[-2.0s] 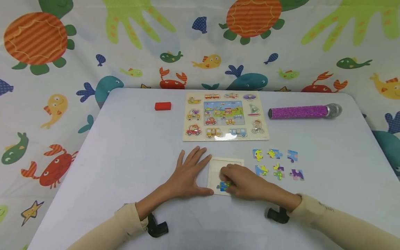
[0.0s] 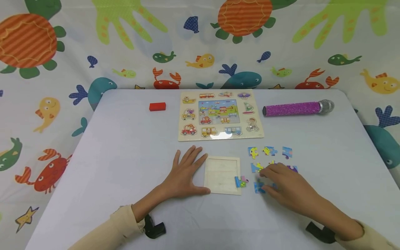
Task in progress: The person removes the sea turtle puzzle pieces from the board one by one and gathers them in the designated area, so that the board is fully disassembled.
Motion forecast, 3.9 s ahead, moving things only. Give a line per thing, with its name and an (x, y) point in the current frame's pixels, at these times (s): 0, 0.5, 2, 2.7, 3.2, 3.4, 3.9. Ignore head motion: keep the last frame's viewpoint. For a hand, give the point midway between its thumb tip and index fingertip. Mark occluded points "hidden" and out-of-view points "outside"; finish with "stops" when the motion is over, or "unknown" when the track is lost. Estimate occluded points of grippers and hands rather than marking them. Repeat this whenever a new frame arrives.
blue, green and pink jigsaw piece: (241, 182) (240, 181) (228, 184) (239, 181) (299, 183) (298, 190) (297, 190)
right hand: (258, 185) (240, 184) (226, 186) (235, 180) (293, 180) (292, 187) (291, 188)

